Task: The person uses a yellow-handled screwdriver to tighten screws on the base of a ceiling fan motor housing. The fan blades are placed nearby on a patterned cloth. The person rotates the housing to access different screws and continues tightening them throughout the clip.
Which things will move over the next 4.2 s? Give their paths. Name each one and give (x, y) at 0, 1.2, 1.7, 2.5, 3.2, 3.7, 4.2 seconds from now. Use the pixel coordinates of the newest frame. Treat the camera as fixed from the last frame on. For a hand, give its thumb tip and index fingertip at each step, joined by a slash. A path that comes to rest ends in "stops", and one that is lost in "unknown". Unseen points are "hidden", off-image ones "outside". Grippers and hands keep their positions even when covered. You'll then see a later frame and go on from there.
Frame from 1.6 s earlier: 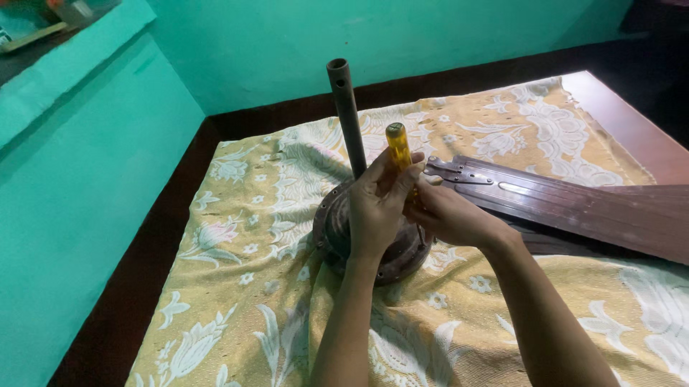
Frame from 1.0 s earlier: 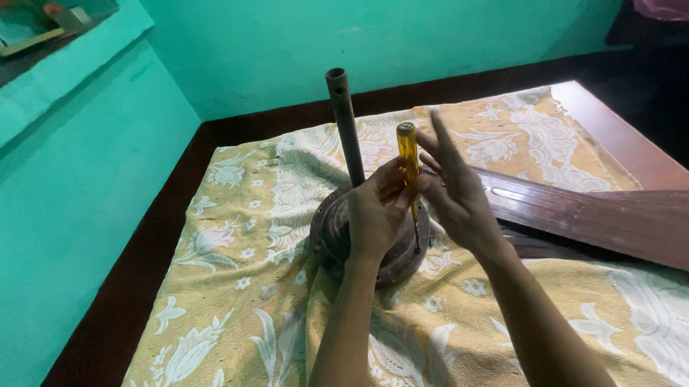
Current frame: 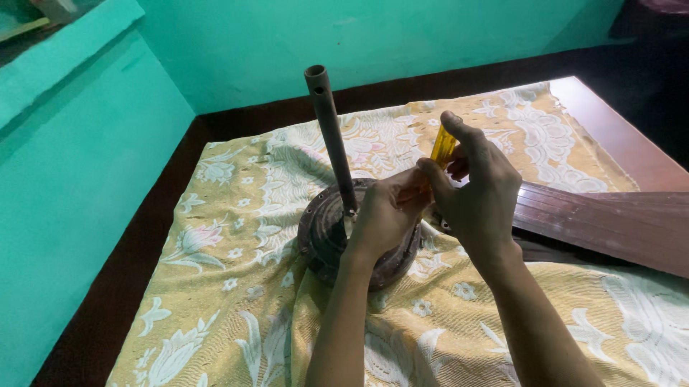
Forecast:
yellow-handled screwdriver: (436, 168) (427, 199) (413, 204) (394, 210) (447, 188) (410, 153) (421, 163)
left hand: (432, 197)/(437, 174) (370, 212)/(308, 198) (371, 219)/(342, 197) (369, 219)/(341, 196) (372, 221)/(346, 195) (385, 223)/(329, 200) (368, 228)/(341, 200)
right hand: (421, 162)/(447, 118) (419, 173)/(446, 146) (378, 126)/(388, 178) (384, 120)/(399, 162) (438, 128)/(447, 138) (404, 107)/(412, 96) (430, 118)/(446, 97)

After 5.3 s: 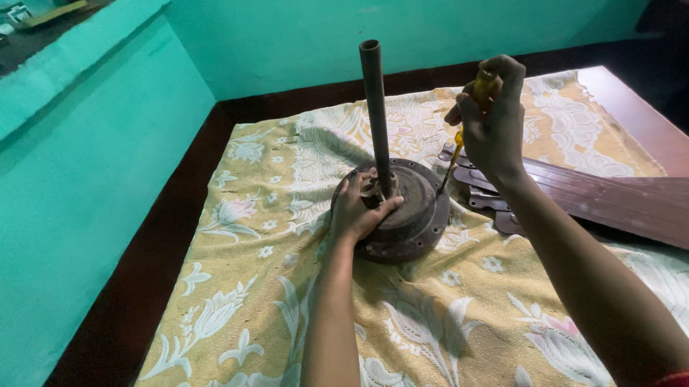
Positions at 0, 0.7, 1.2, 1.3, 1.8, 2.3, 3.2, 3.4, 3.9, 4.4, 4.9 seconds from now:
yellow-handled screwdriver: (462, 137) (467, 133) (466, 132) (469, 133) (454, 137) (462, 142) (448, 137) (452, 134) (448, 131) (447, 130) (451, 137)
left hand: (402, 203)/(374, 174) (402, 204)/(374, 173) (401, 204)/(375, 174) (402, 204)/(374, 174) (401, 204)/(376, 172) (401, 200)/(374, 173) (404, 192)/(363, 177) stops
right hand: (466, 95)/(487, 68) (477, 90)/(494, 68) (473, 91)/(489, 66) (475, 91)/(490, 66) (465, 73)/(465, 92) (470, 85)/(467, 99) (451, 66)/(461, 79) (459, 68)/(475, 58) (449, 73)/(458, 70) (444, 78)/(459, 63) (443, 81)/(467, 74)

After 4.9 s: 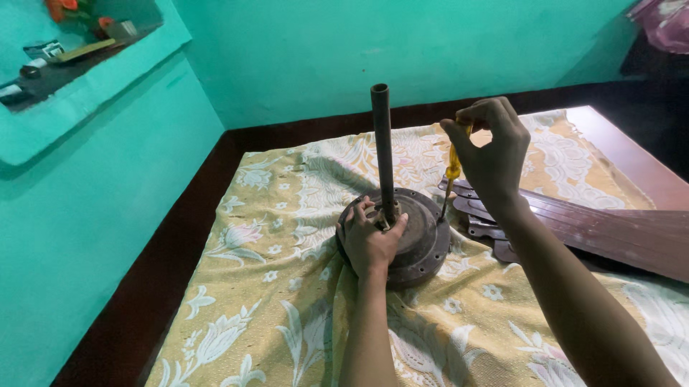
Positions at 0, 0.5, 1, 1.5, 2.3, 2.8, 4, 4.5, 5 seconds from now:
yellow-handled screwdriver: (453, 169) (453, 168) (456, 161) (460, 164) (459, 166) (463, 164) (475, 166) (483, 169) (481, 172)
right hand: (445, 119)/(467, 112) (436, 125)/(461, 117) (451, 119)/(469, 108) (460, 118)/(461, 106) (460, 113)/(458, 111) (475, 115)/(469, 109) (496, 135)/(489, 127) (509, 142)/(498, 143) (511, 151)/(494, 143)

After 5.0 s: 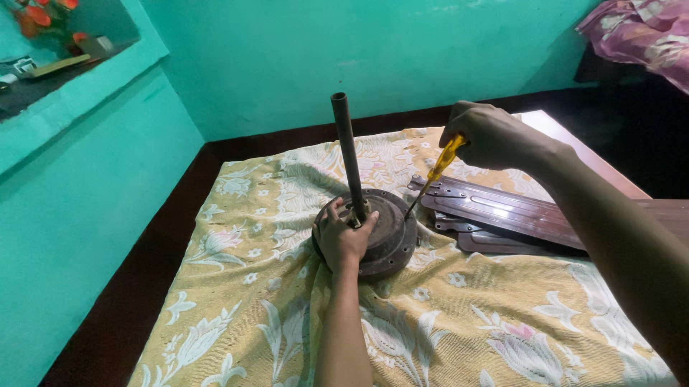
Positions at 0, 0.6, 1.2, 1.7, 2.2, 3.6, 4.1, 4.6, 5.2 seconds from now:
yellow-handled screwdriver: (436, 171) (436, 168) (436, 170) (444, 178) (440, 178) (405, 202) (424, 177) (405, 189) (399, 184)
round fan motor housing with rod: (365, 232) (366, 233) (367, 231) (365, 232) (364, 232) (365, 233) (362, 230) (379, 237) (374, 236)
left hand: (378, 215)/(339, 201) (378, 216)/(340, 201) (377, 215)/(341, 202) (377, 216)/(340, 201) (376, 215)/(339, 201) (378, 215)/(341, 201) (374, 215)/(337, 201) (388, 224)/(360, 203) (403, 223)/(342, 210)
right hand: (459, 151)/(445, 145) (459, 148)/(443, 145) (447, 159)/(435, 149) (466, 170)/(463, 174) (446, 163)/(453, 163) (410, 214)/(413, 205) (426, 194)/(426, 190) (410, 203)/(415, 201) (395, 199)/(403, 197)

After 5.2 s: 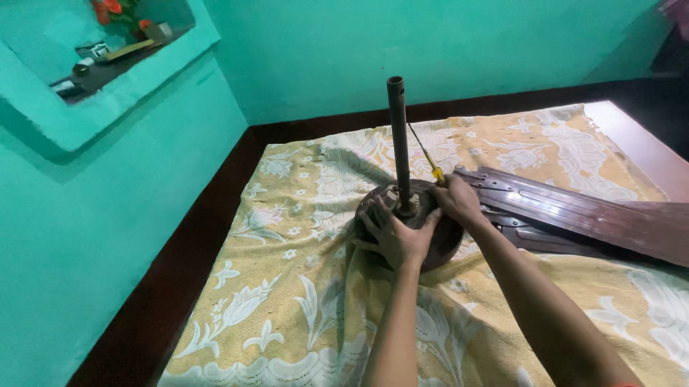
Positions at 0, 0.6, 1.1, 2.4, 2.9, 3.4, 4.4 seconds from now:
yellow-handled screwdriver: (437, 172) (449, 171) (503, 177) (483, 171) (480, 170) (455, 165) (455, 159)
left hand: (441, 212)/(378, 196) (441, 204)/(386, 189) (422, 201)/(395, 197) (413, 203)/(395, 201) (484, 155)/(455, 114) (449, 150)/(454, 140) (458, 148)/(458, 136)
right hand: (433, 187)/(441, 186) (449, 188)/(457, 168) (521, 186)/(519, 172) (489, 162)/(489, 162) (461, 145)/(478, 141) (442, 117)/(455, 94) (445, 120)/(453, 102)

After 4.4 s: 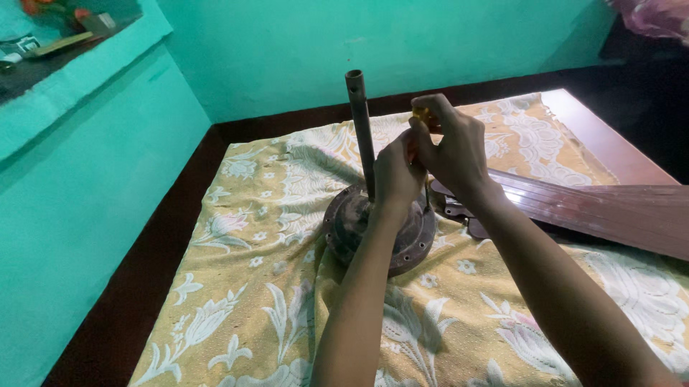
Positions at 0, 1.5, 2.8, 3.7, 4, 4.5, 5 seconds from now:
yellow-handled screwdriver: (421, 159) (416, 120) (427, 147) (379, 185) (381, 183) (414, 187) (405, 207)
left hand: (424, 146)/(424, 135) (432, 132)/(427, 116) (435, 145)/(418, 138) (387, 184)/(378, 176) (387, 179)/(377, 170) (356, 189)/(336, 187) (385, 208)/(379, 211)
right hand: (409, 119)/(417, 100) (410, 117)/(410, 103) (414, 134)/(435, 102) (442, 200)/(440, 199) (433, 190)/(431, 175) (417, 198)/(423, 198) (410, 220)/(411, 208)

